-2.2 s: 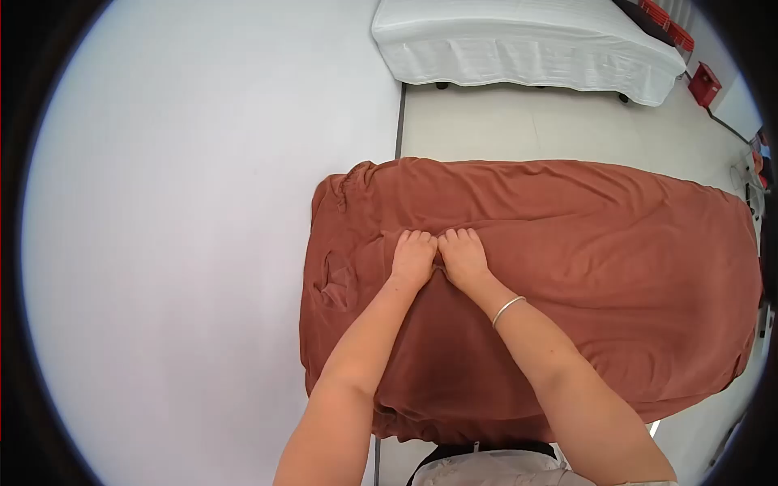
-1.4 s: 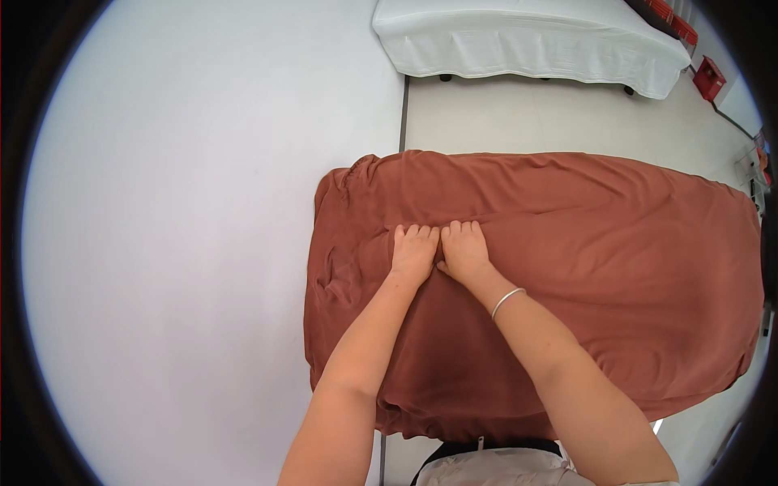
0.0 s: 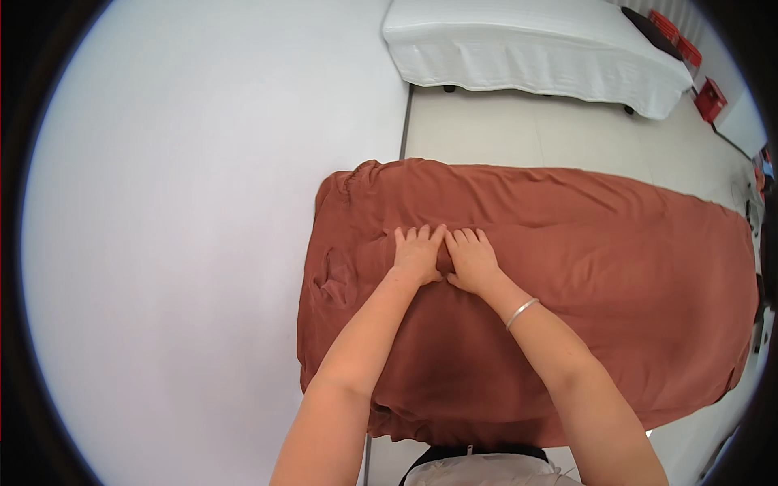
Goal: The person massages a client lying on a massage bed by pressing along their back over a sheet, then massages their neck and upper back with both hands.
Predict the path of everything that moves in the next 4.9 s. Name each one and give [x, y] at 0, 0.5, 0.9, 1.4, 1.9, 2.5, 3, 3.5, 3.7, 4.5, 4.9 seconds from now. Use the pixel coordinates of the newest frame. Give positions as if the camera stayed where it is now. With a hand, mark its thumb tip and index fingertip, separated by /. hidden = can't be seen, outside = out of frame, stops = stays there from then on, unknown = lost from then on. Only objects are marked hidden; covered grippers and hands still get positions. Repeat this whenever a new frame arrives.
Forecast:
left hand: [433, 264]/[435, 230] [438, 254]/[437, 240] stops
right hand: [449, 273]/[450, 238] [449, 267]/[446, 247] [447, 267]/[446, 247] [450, 266]/[449, 245] [454, 266]/[451, 239] [443, 259]/[444, 244] [452, 263]/[450, 242] [451, 268]/[449, 240] [446, 258]/[446, 240] [455, 271]/[444, 237] [456, 270]/[445, 243]

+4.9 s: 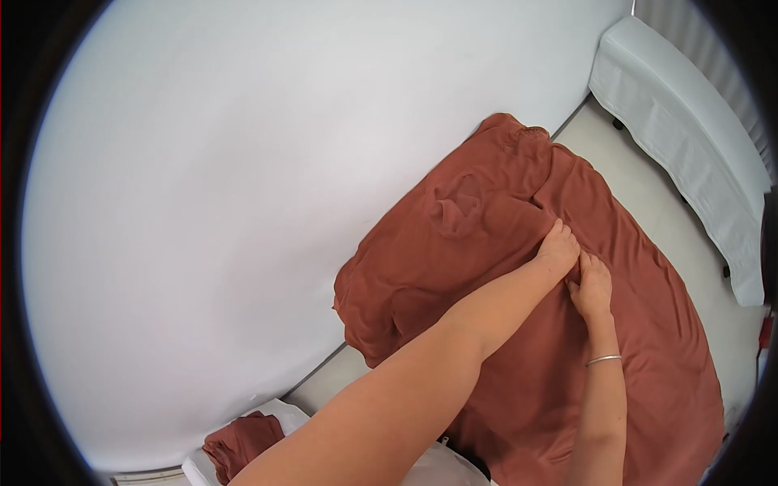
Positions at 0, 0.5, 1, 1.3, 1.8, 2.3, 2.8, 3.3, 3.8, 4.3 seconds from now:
left hand: [568, 254]/[569, 242] [569, 255]/[571, 243] [570, 255]/[570, 244] [571, 254]/[570, 244] [574, 256]/[577, 241] [572, 256]/[574, 243] [574, 256]/[575, 244] [578, 259]/[580, 249] stops
right hand: [568, 282]/[579, 254] [569, 279]/[581, 250] [568, 285]/[582, 254] [567, 285]/[584, 245] [578, 284]/[587, 256] [572, 281]/[584, 255] [574, 273]/[585, 251] [575, 273]/[586, 253] [572, 272]/[581, 270] [583, 269]/[590, 258]

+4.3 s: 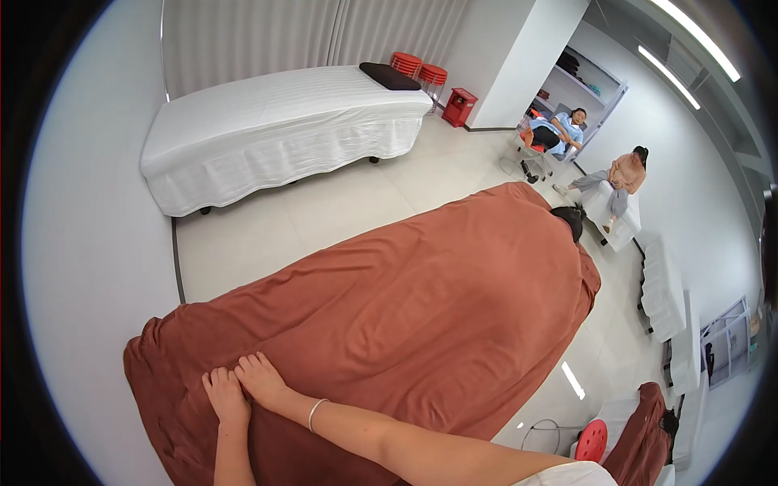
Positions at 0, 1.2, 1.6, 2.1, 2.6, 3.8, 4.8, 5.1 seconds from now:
right hand: [247, 380]/[241, 368] [253, 391]/[240, 372] [254, 392]/[239, 373] [255, 395]/[241, 374] [252, 386]/[246, 372] [256, 388]/[244, 373] [259, 398]/[242, 372] [248, 395]/[230, 376]

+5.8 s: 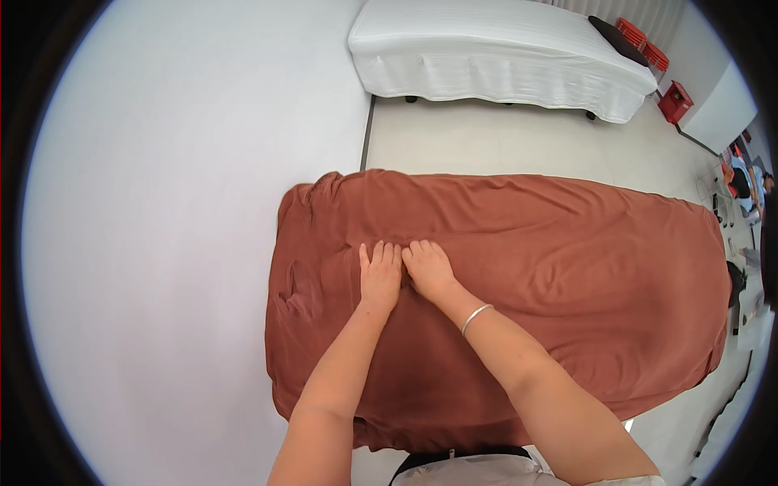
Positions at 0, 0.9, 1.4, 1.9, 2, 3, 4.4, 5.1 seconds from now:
left hand: [395, 274]/[396, 243] [424, 418]/[415, 406] [440, 431]/[431, 423] [425, 383]/[412, 408] [422, 382]/[413, 411] [414, 392]/[401, 419] [404, 390]/[393, 418] [397, 394]/[388, 418]

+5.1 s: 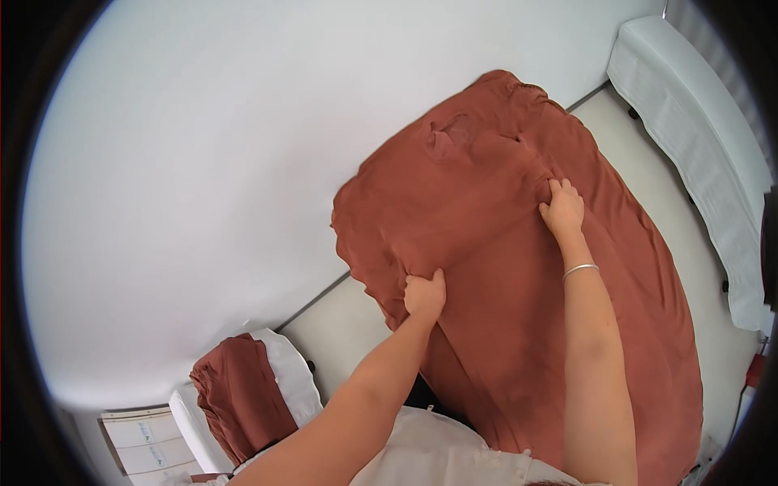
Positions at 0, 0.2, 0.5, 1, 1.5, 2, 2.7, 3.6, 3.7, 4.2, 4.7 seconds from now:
left hand: [441, 267]/[411, 279] [446, 266]/[416, 282] [445, 270]/[415, 280] [464, 288]/[411, 283] [461, 284]/[414, 282] [473, 296]/[417, 292] [470, 298]/[418, 288] [470, 296]/[414, 288] [471, 298]/[411, 291] [477, 298]/[417, 293] [477, 298]/[417, 294]
right hand: [543, 207]/[552, 183] [544, 198]/[547, 183] [540, 204]/[547, 184] [549, 211]/[553, 180] [543, 218]/[554, 180] [552, 214]/[559, 191] [552, 211]/[558, 193] [549, 213]/[556, 192] [548, 215]/[559, 188] [553, 221]/[562, 192] [551, 220]/[560, 196]

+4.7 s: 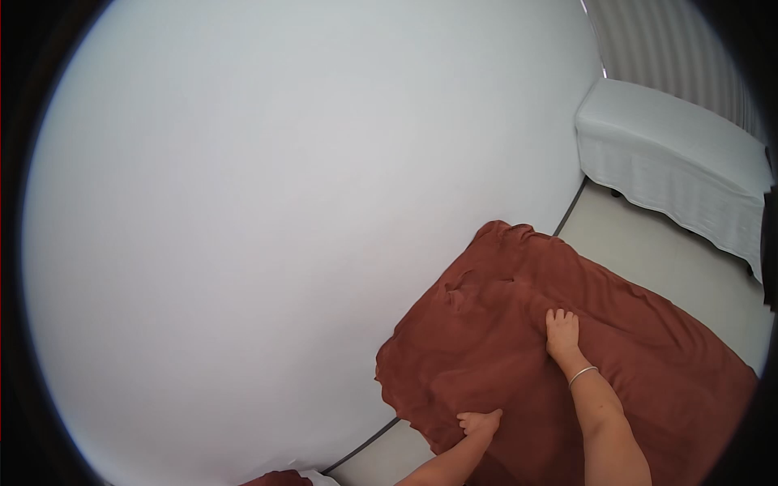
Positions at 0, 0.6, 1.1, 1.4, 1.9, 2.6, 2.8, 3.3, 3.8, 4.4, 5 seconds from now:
left hand: [504, 410]/[455, 419] [506, 412]/[453, 418] [502, 411]/[458, 417] [493, 419]/[465, 422] [481, 438]/[466, 415] [459, 442]/[457, 430] [481, 480]/[481, 467] outside outside unknown
right hand: [550, 331]/[552, 311] [551, 327]/[553, 308] [552, 323]/[554, 310] [556, 339]/[557, 327] outside/[568, 473] unknown

